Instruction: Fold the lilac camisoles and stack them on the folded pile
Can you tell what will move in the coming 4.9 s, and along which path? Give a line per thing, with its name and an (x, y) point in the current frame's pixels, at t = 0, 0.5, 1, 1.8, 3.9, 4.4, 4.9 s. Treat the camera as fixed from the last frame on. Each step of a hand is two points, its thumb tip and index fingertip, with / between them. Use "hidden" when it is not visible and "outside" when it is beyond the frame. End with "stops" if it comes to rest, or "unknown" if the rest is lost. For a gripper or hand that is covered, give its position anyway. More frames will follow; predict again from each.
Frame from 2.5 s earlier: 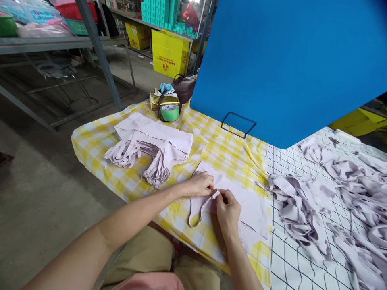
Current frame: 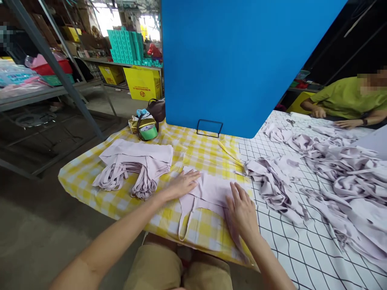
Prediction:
lilac camisole: (215, 192) (213, 193) (213, 192) (209, 219) (140, 153) (137, 152) (134, 152)
lilac camisole: (270, 184) (270, 184) (270, 184) (270, 184) (270, 184) (270, 188) (286, 174)
left hand: (196, 186)/(203, 177) (184, 189)/(186, 175) (188, 175)/(185, 173) (165, 208)/(176, 207) (119, 142)/(114, 147) unknown
right hand: (225, 198)/(225, 187) (245, 197)/(244, 189) (242, 189)/(246, 193) (253, 240)/(248, 240) (170, 151)/(169, 153) (244, 170)/(241, 163) (321, 135)/(316, 141)

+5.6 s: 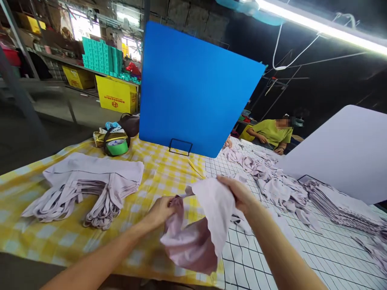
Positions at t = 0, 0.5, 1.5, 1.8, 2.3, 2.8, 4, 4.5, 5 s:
lilac camisole: (200, 226) (182, 230) (195, 221) (193, 263) (190, 242) (194, 268) (225, 249) (228, 279) (188, 252)
left hand: (179, 207)/(178, 210) (166, 213)/(166, 207) (161, 206)/(169, 209) outside (169, 273)/(176, 259) (193, 249)/(194, 252) (169, 246)/(174, 247) outside (152, 222)/(144, 227)
right hand: (216, 179)/(214, 186) (194, 223)/(184, 225) (221, 205)/(233, 210) (236, 221)/(240, 228) (213, 209)/(216, 212) (196, 232)/(200, 238) (250, 239)/(246, 249) unknown

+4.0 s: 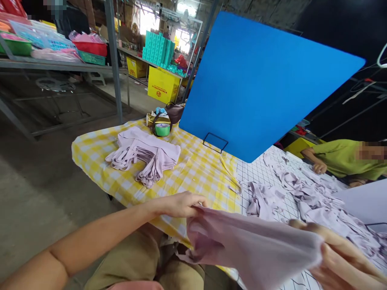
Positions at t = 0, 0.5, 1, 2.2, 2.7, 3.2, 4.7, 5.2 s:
lilac camisole: (248, 246) (259, 264) (210, 233) (201, 204) stops
left hand: (201, 217)/(204, 220) (177, 231)/(169, 230) (186, 195)/(178, 197) (184, 192)/(193, 183) (168, 193)/(173, 187) (172, 186)/(168, 192) (174, 179)/(176, 173) (179, 176)/(180, 178)

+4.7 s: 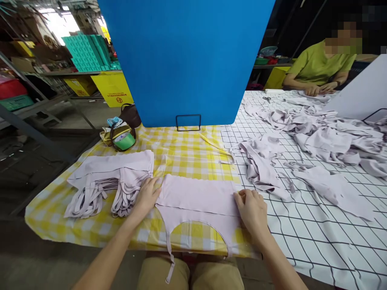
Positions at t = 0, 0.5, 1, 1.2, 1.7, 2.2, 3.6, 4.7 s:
lilac camisole: (197, 201) (198, 201) (200, 193) (198, 193) (201, 190) (199, 192) stops
left hand: (159, 189)/(161, 180) (164, 183)/(165, 184) (170, 177)/(172, 174) (168, 181)/(170, 174) (211, 205)/(215, 191) (241, 236)/(239, 208) (265, 273)/(261, 278) (253, 258)/(253, 260)
right hand: (237, 193)/(239, 195) (228, 187)/(232, 185) (232, 179)/(234, 169) (224, 186)/(223, 177) (228, 281)/(232, 282) outside (275, 284)/(273, 287) (278, 274)/(279, 283)

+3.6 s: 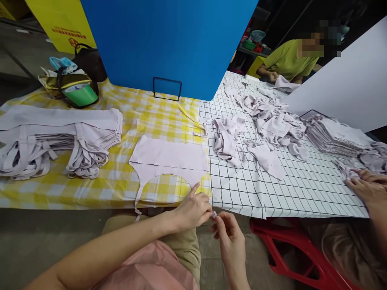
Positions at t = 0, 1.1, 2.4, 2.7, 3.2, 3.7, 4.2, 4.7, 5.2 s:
left hand: (212, 212)/(209, 216) (206, 203)/(206, 205) (215, 214)/(214, 217) (213, 217)/(210, 220) (207, 198)/(205, 208) (203, 201)/(200, 213) (206, 194)/(193, 206) (189, 177)/(188, 183) (184, 164)/(184, 166)
right hand: (217, 217)/(216, 220) (221, 210)/(220, 216) (227, 197)/(227, 202) (223, 195)/(222, 202) (210, 196)/(209, 201) (207, 196)/(206, 204) (201, 199)/(194, 192) (197, 182)/(196, 183) (192, 169)/(191, 171)

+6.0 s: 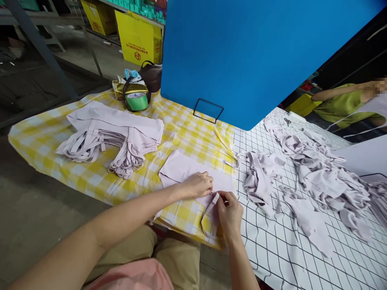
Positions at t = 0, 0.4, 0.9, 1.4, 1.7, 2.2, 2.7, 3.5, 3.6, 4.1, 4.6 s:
lilac camisole: (195, 173) (195, 173) (196, 173) (197, 175) (199, 176) (198, 182) (195, 183) (189, 175) (190, 175) (193, 175) (198, 175)
left hand: (210, 192)/(210, 193) (210, 192)/(209, 193) (206, 198)/(209, 194) (208, 196)/(213, 193) (201, 195)/(210, 189) (173, 201)/(183, 184) (174, 202)/(184, 184) (197, 202)/(192, 212) (196, 202)/(189, 212) (184, 194)/(182, 198) (184, 179)/(184, 180)
right hand: (219, 195)/(215, 195) (217, 194)/(214, 194) (218, 201)/(214, 196) (220, 247)/(221, 233) (216, 262)/(226, 248) (146, 228)/(141, 232) (206, 263)/(201, 255) (203, 200)/(199, 194) (199, 200)/(194, 194) (199, 193)/(194, 192) (191, 182)/(188, 182)

